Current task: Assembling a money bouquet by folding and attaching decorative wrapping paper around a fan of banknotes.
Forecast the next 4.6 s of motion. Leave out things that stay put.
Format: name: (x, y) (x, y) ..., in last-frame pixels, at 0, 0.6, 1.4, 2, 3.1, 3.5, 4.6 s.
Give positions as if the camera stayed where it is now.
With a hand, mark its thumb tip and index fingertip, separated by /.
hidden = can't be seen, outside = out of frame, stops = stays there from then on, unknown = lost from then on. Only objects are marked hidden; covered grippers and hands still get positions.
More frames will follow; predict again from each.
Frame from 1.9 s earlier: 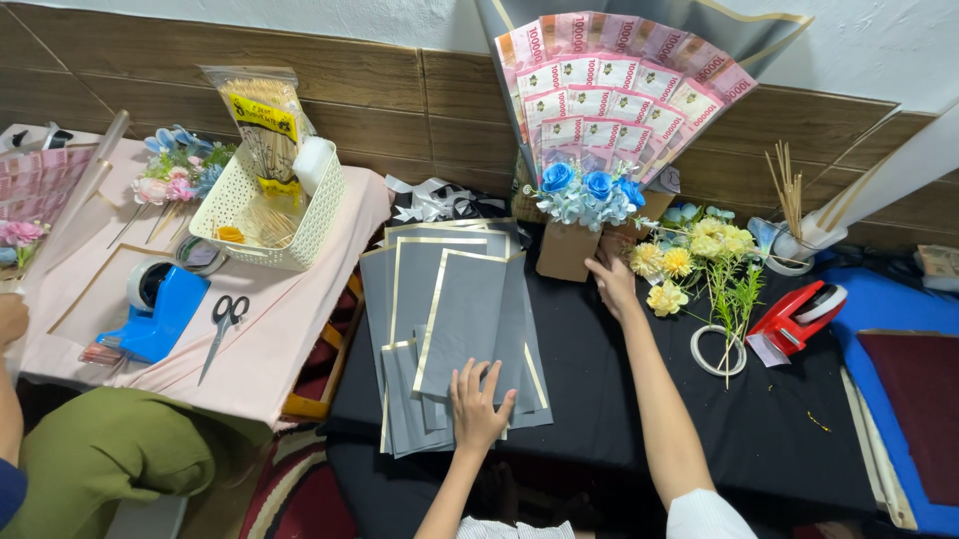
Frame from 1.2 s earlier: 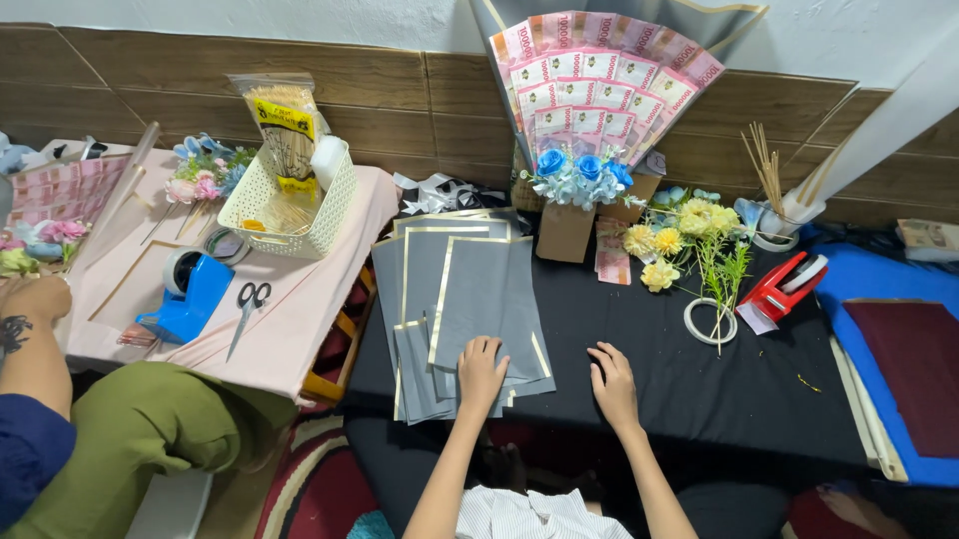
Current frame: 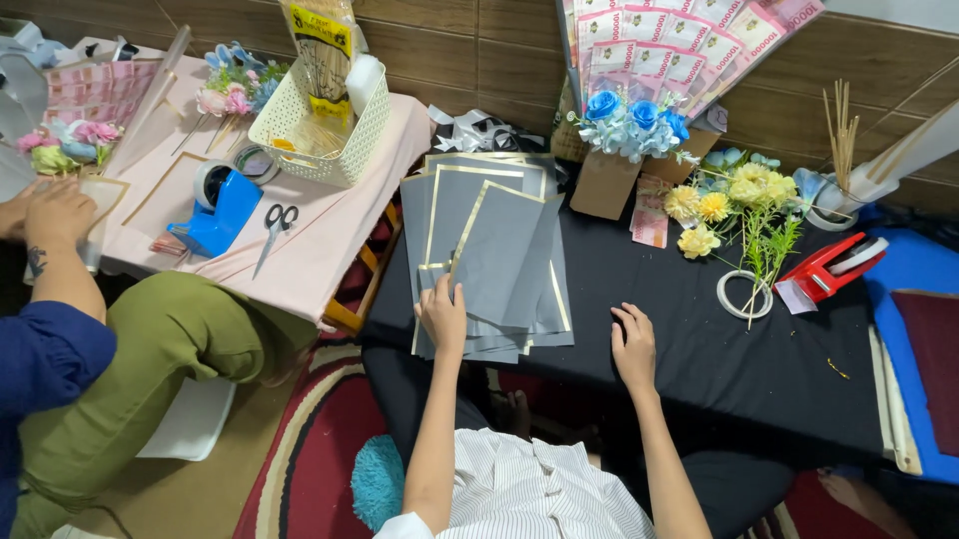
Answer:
large gold-edged grey wrapping sheet: hidden hidden hidden hidden (527, 272) (542, 261) (657, 330)
stack of gold-edged grey wrapping sheets: (485, 258) (486, 257) (494, 259) (496, 267) (472, 265) (465, 265) (478, 271)
left hand: (459, 286)/(449, 279) (433, 297)/(409, 285) (437, 278)/(426, 275) (446, 297)/(423, 283) (428, 297)/(408, 284) (425, 296)/(407, 284) (441, 291)/(406, 260)
right hand: (616, 324)/(613, 309) (549, 280)/(561, 287) (551, 284)/(549, 270) (557, 284)/(554, 282) (565, 277)/(564, 271) (594, 272)/(589, 267) (730, 356)/(728, 350)

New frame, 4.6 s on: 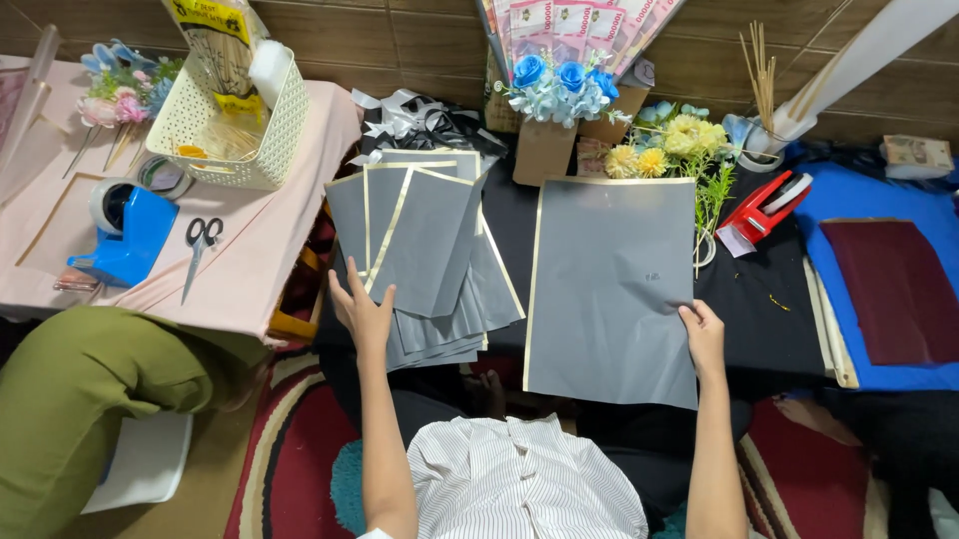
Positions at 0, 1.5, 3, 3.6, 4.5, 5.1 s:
large gold-edged grey wrapping sheet: (613, 290) (480, 261) stops
stack of gold-edged grey wrapping sheets: (423, 260) (381, 271) stops
left hand: (391, 286)/(347, 259) (441, 353)/(412, 319) (521, 299)/(519, 290) (538, 324)/(537, 302) (518, 303)/(499, 275) (522, 305)/(504, 275)
right hand: (683, 306)/(680, 301) (557, 256)/(560, 236) (520, 292)/(525, 265) (536, 288)/(534, 260) (529, 289)/(527, 267) (532, 290)/(529, 267)

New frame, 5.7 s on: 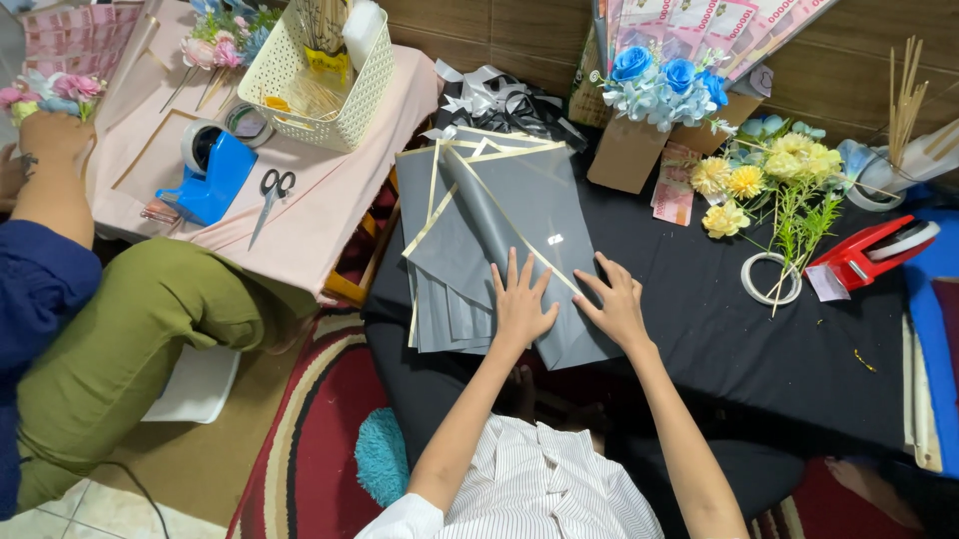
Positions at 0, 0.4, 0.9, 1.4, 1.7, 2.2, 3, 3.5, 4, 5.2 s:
left hand: (559, 305)/(551, 272) (560, 309)/(554, 274) (563, 312)/(553, 276) (562, 310)/(553, 276) (558, 304)/(549, 272) (539, 271)/(522, 246) (521, 250)/(492, 218) (528, 261)/(505, 225) (561, 304)/(544, 269) (563, 306)/(546, 271)
right hand: (575, 297)/(576, 274) (579, 292)/(577, 272) (591, 286)/(582, 268) (576, 294)/(582, 268) (575, 294)/(583, 269) (575, 295)/(582, 270) (577, 293)/(581, 270) (580, 292)/(582, 270) (580, 293)/(582, 270) (875, 276)/(883, 271)

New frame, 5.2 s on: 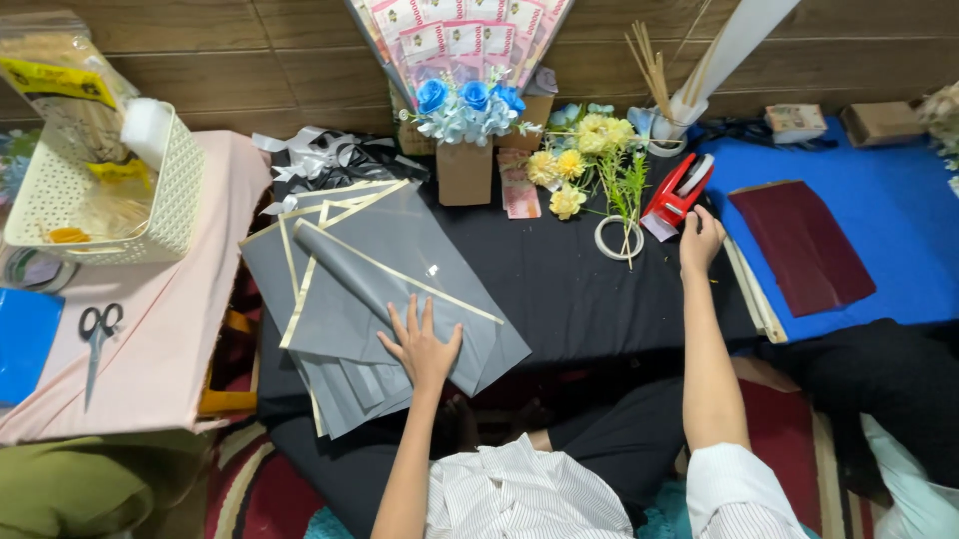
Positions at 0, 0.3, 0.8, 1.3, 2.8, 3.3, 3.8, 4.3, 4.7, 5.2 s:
right hand: (690, 209)/(695, 202) (673, 192)/(675, 197) (667, 193)/(676, 202) (661, 201)/(663, 205) (451, 290)/(403, 267) (445, 293)/(397, 272) (445, 295)/(404, 255) (450, 292)/(429, 241) stops

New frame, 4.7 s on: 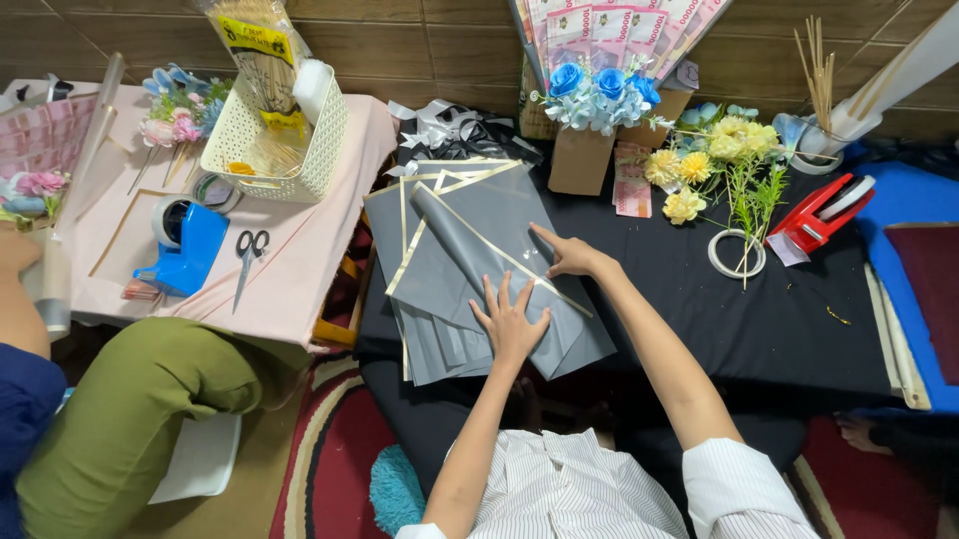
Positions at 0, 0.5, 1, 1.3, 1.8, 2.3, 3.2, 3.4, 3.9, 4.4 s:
money bouquet with blue flowers: (607, 54) (607, 54) (607, 54) (607, 54) (607, 54) (607, 54) (637, 19) (663, 36) (641, 143) (633, 178)
large gold-edged grey wrapping sheet: (511, 262) (512, 263) (512, 265) (512, 269) (513, 264) (506, 266) (510, 281) (506, 276) (492, 267) (518, 268)
left hand: (547, 312)/(534, 284) (548, 312)/(536, 285) (532, 306)/(523, 284) (487, 289)/(471, 272) (504, 283)/(458, 262) (494, 285)/(464, 271) (496, 302)/(488, 281) (493, 300)/(481, 277) (468, 281)/(462, 262) (492, 276)/(488, 259)
right hand: (547, 278)/(531, 226) (545, 274)/(534, 224) (563, 270)/(564, 246) (569, 292)/(575, 269) (564, 294)/(574, 269) (590, 207)/(617, 180) (614, 171)/(626, 145) (640, 200)/(652, 179) (638, 279)/(644, 267) (637, 306)/(641, 296)

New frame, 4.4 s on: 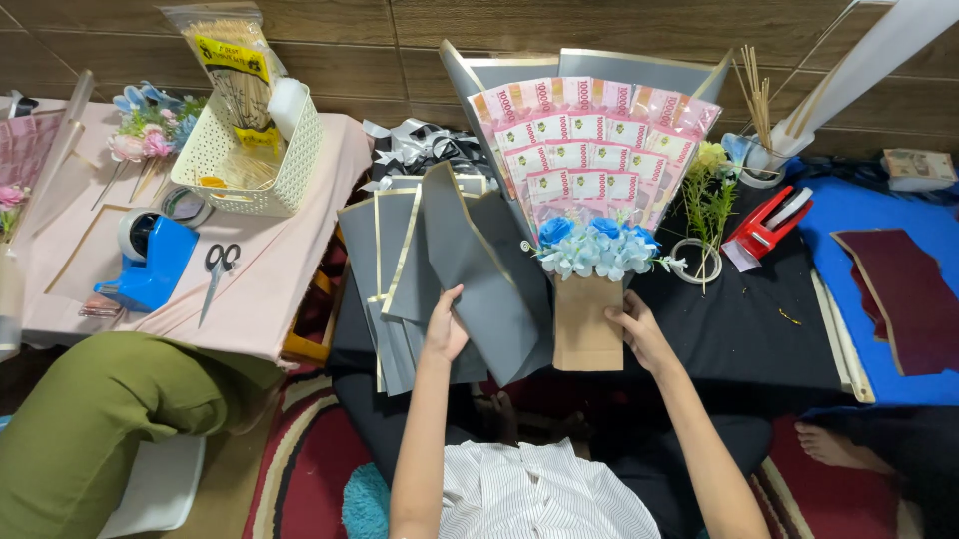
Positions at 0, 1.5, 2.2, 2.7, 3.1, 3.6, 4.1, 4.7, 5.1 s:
money bouquet with blue flowers: (590, 186) (526, 255) (508, 249) (506, 246) (508, 247) (507, 249) stops
large gold-edged grey wrapping sheet: (489, 277) (455, 264) (438, 255) (439, 247) (438, 249) (441, 255) (437, 254) (435, 259) (429, 260)
left hand: (463, 285)/(460, 269) (486, 307)/(464, 300) (476, 298)/(459, 289) (478, 297)/(462, 294) (467, 289)/(457, 290) (487, 328)/(469, 322) (489, 330)/(481, 320) stops
right hand: (600, 307)/(605, 300) (554, 333)/(556, 335) (541, 327)/(543, 327) (538, 325)/(539, 326) (538, 322)/(541, 322) (538, 324)/(540, 322) (538, 324)/(539, 322) (541, 329)/(551, 317) (537, 328)/(549, 316)

